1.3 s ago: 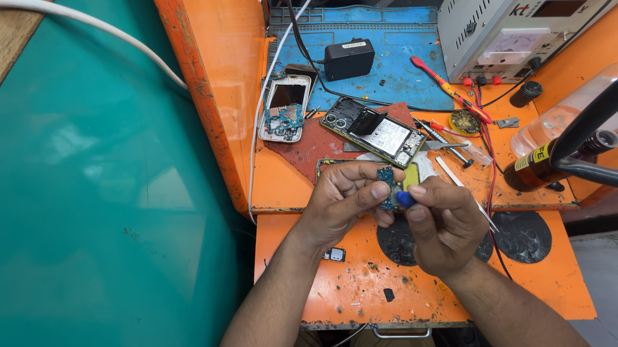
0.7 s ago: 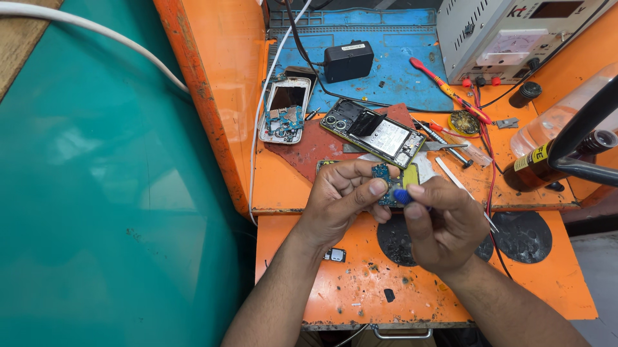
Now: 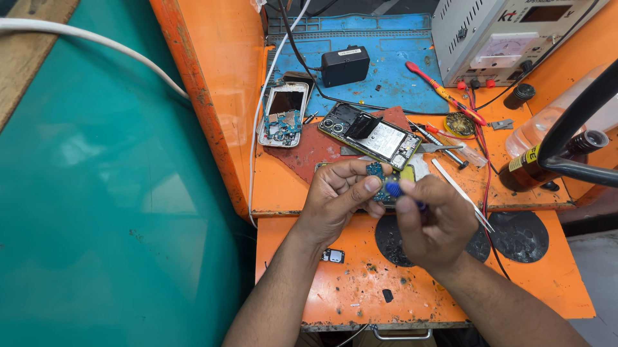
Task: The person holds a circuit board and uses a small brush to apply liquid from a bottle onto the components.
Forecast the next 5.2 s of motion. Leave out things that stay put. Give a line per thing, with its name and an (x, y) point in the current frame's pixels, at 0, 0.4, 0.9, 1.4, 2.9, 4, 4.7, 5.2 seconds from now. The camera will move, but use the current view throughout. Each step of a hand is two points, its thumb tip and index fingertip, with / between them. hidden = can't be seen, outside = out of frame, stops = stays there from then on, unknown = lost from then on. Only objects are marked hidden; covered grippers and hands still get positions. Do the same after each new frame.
small blue circuit board: (378, 181) (374, 177) (373, 176) (371, 174) (371, 172) (377, 195) (392, 229) (394, 230)
small blue brush: (396, 190) (391, 184) (388, 189) (386, 188) (407, 196) (417, 217) (436, 242) (439, 240)
left hand: (372, 181)/(385, 172) (369, 177)/(381, 166) (369, 177)/(382, 164) (367, 174)/(380, 160) (364, 173)/(383, 152) (367, 195)/(384, 180) (380, 235)/(379, 226) (381, 239)/(376, 225)
right hand: (404, 198)/(407, 187) (398, 195)/(401, 185) (395, 197)/(398, 191) (393, 195)/(394, 187) (411, 205)/(425, 187) (409, 219)/(422, 194) (412, 238)/(427, 215) (418, 237)/(430, 215)

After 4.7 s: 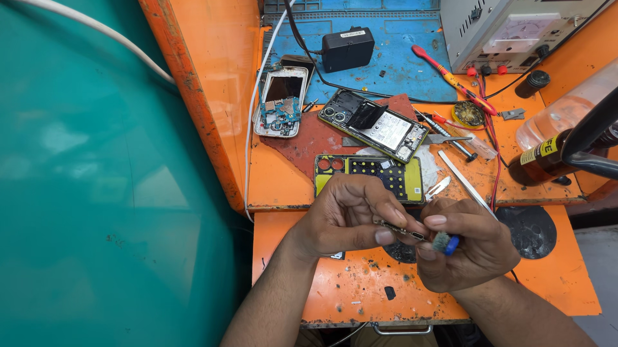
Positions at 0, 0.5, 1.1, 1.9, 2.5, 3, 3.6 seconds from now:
small blue circuit board: (400, 229) (402, 229) (399, 199) (387, 178) (386, 174) (392, 179) (394, 179)
small blue brush: (448, 244) (451, 241) (441, 209) (417, 181) (412, 179) stops
left hand: (387, 235)/(386, 226) (387, 239)/(382, 225) (389, 207)/(387, 193) (389, 191)/(394, 170) (385, 188)/(388, 165) (390, 195)/(392, 173) (394, 193)/(396, 172)
right hand: (422, 239)/(438, 214) (428, 238)/(441, 214) (424, 215)/(434, 193) (426, 196)/(432, 181) (421, 193)/(424, 179) (423, 190)/(424, 178) (423, 188)/(424, 179)

